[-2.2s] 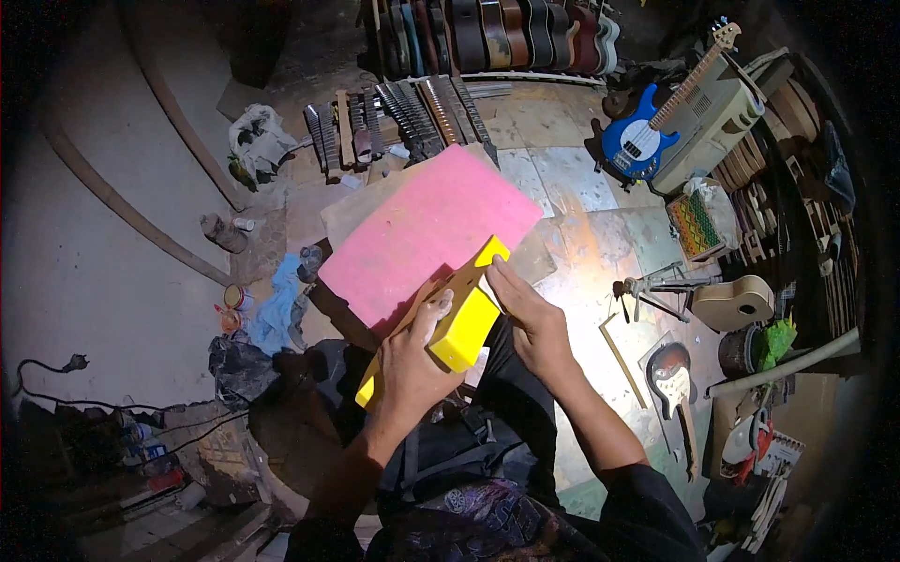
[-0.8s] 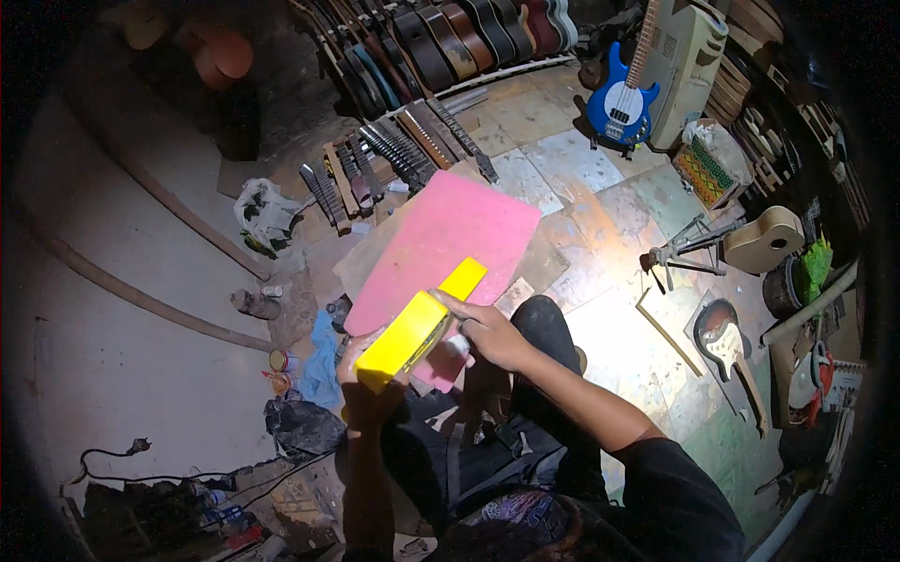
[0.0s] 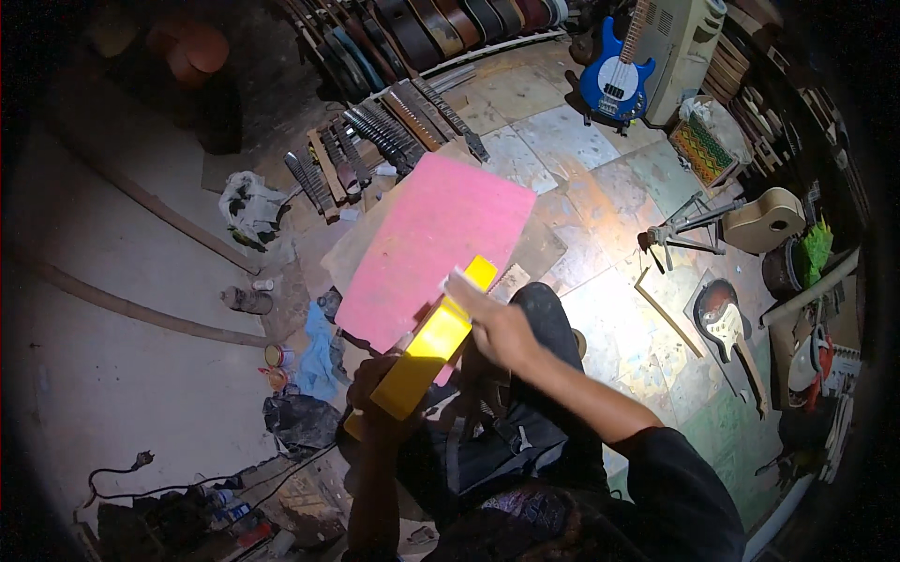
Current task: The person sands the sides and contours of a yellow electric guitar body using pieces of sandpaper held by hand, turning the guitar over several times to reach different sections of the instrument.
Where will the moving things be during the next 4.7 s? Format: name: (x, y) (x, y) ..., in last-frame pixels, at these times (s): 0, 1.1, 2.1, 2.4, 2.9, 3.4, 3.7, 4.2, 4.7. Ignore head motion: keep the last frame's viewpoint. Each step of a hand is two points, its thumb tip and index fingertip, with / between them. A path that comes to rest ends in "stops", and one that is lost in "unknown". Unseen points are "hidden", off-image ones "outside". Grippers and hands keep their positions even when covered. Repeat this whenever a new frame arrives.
yellow electric guitar body: (425, 348) (437, 390) (420, 366) (411, 356) (417, 352) (416, 358) (411, 350) (374, 319) (414, 286)
small gray-white sandpaper piece: (458, 284) (486, 368) (483, 278) (470, 279) (475, 267) (476, 268) (489, 276) (434, 254) (498, 233)
left hand: (425, 384)/(400, 357) (463, 438)/(459, 432) (418, 402)/(391, 379) (412, 392)/(382, 368) (416, 386)/(389, 364) (419, 400)/(385, 369) (394, 392)/(366, 371) (333, 357)/(314, 343) (368, 318)/(329, 299)
right hand: (478, 314)/(454, 280) (525, 373)/(482, 371) (510, 313)/(479, 281) (495, 313)/(465, 285) (497, 308)/(468, 280) (497, 293)/(475, 262) (499, 290)/(475, 271) (444, 257)/(440, 258) (483, 232)/(482, 230)

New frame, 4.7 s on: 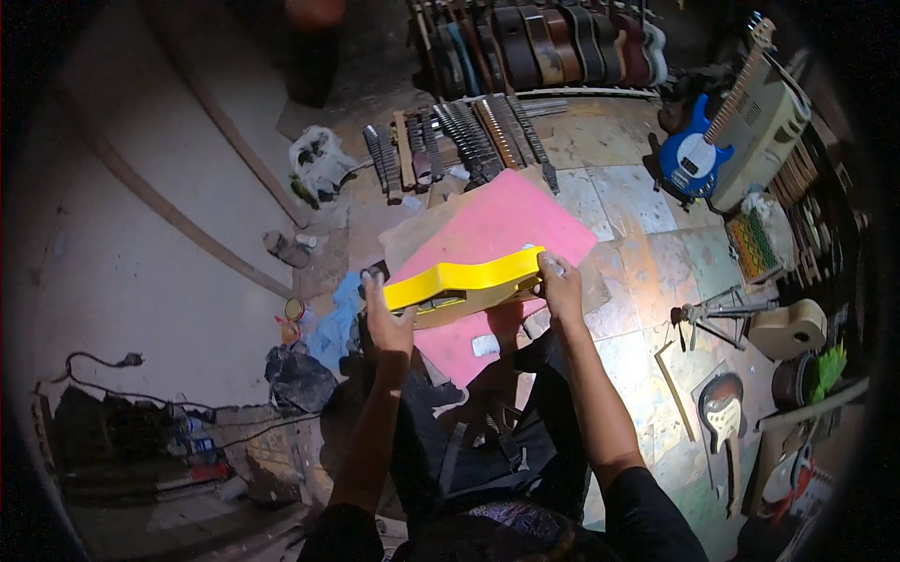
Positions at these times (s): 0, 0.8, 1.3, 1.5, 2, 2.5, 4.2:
yellow electric guitar body: (461, 288) (473, 289) (472, 298) (477, 299) (478, 295) (467, 272) (445, 286)
left hand: (408, 304)/(379, 275) (457, 324)/(419, 286) (496, 345)/(466, 298) (475, 348)/(444, 306) (464, 328)/(438, 291) (441, 257)/(418, 235) (424, 321)/(416, 306)
right hand: (539, 258)/(537, 257) (548, 257)/(543, 259) (553, 266)/(548, 266) (555, 267)/(549, 268) (554, 264)/(549, 265) (560, 262)/(552, 260) (566, 418)/(561, 415)

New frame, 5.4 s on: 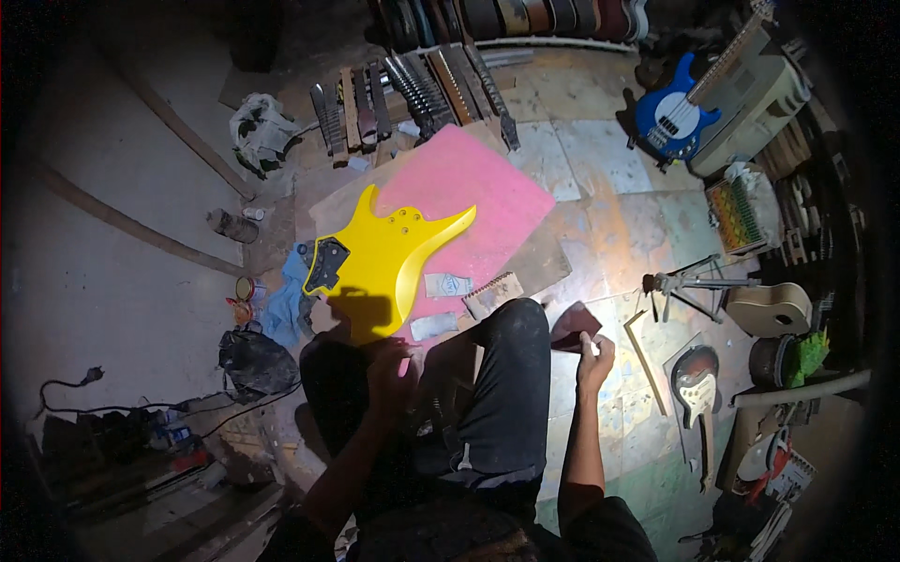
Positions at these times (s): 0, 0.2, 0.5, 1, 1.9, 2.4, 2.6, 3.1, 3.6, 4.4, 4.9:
yellow electric guitar body: (382, 263) (382, 263) (382, 263) (382, 263) (382, 263) (382, 263) (382, 263) (382, 263) (382, 263) (389, 261) (381, 281)
large maroon sandpaper sheet: (574, 326) (602, 311) (488, 385) (422, 457) (325, 392) (256, 322) (285, 302) (260, 136) (420, 161) hidden hidden
small maroon sandpaper piece: hidden hidden hidden hidden (580, 295) (565, 335) (540, 334) (525, 342) (525, 360) (524, 360) (519, 353)
left hand: (417, 357)/(412, 349) (442, 366)/(439, 356) (462, 421)/(436, 360) (420, 446)/(422, 421) (278, 383)/(283, 395) (256, 332)/(261, 332) (273, 315)/(277, 315) (236, 150)/(257, 124) (373, 219)/(369, 210) (341, 278)/(325, 286) (365, 308)/(330, 298)
right hand: (584, 336)/(590, 339) (608, 335)/(607, 334) (537, 400)/(531, 385) (430, 425)/(432, 415) (599, 260)/(589, 277) (586, 311)/(575, 318) (564, 315)/(554, 315) (554, 324)/(542, 319) (550, 339)/(541, 340) (546, 335)/(534, 329) (522, 346)/(523, 338)

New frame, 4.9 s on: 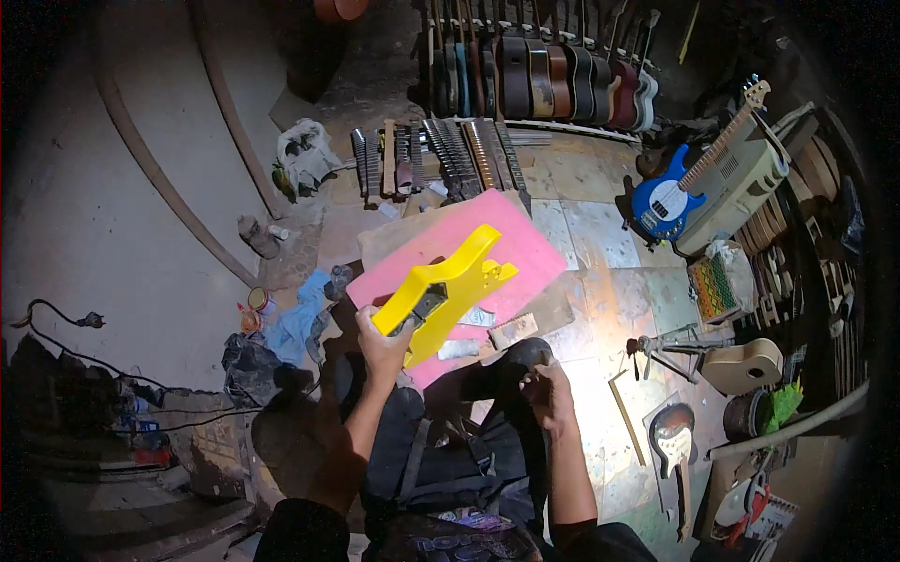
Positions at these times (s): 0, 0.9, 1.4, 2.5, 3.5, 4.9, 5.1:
yellow electric guitar body: (439, 295) (472, 305) (481, 306) stops
small maroon sandpaper piece: (536, 372) (512, 267) (524, 265) (518, 268) (502, 284) (541, 270) (534, 278)
left hand: (409, 322)/(378, 308) (462, 328)/(451, 302) (472, 337)/(461, 309) (467, 336)/(456, 308) (467, 336)/(456, 307) (475, 348)/(468, 317) (474, 350)/(466, 317)
right hand: (539, 366)/(539, 361) (521, 291)/(509, 267) (535, 284)/(527, 258) (525, 295)/(513, 269) (516, 305)/(503, 278) (550, 297)/(544, 266) (542, 304)/(536, 273)

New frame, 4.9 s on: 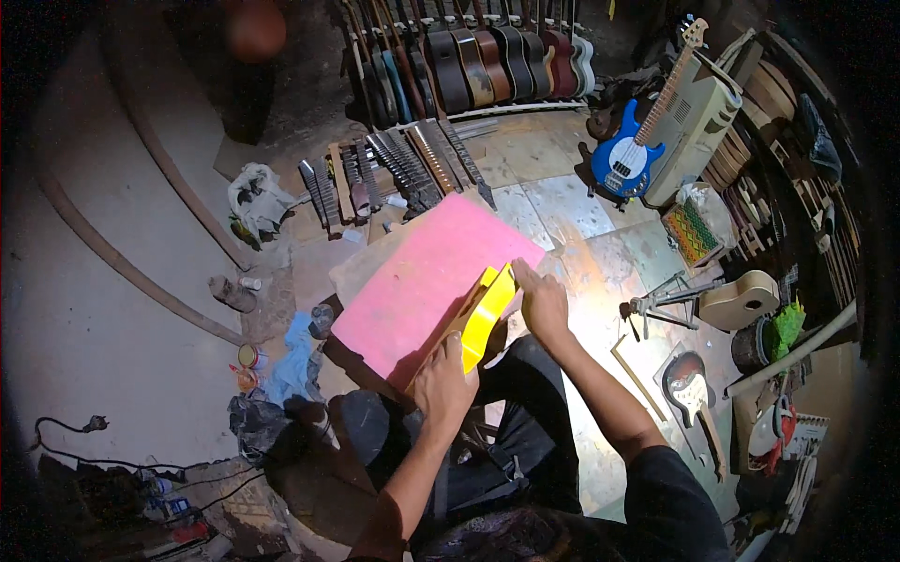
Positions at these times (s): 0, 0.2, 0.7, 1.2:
small maroon sandpaper piece: (515, 267) (509, 277) (497, 276) (494, 273)
left hand: (469, 363)/(454, 335) (468, 365)/(452, 336) (453, 360)/(441, 333) (446, 353)/(436, 329)
right hand: (531, 291)/(516, 262) (524, 301)/(510, 272) (507, 292)/(498, 265) (509, 292)/(496, 265)

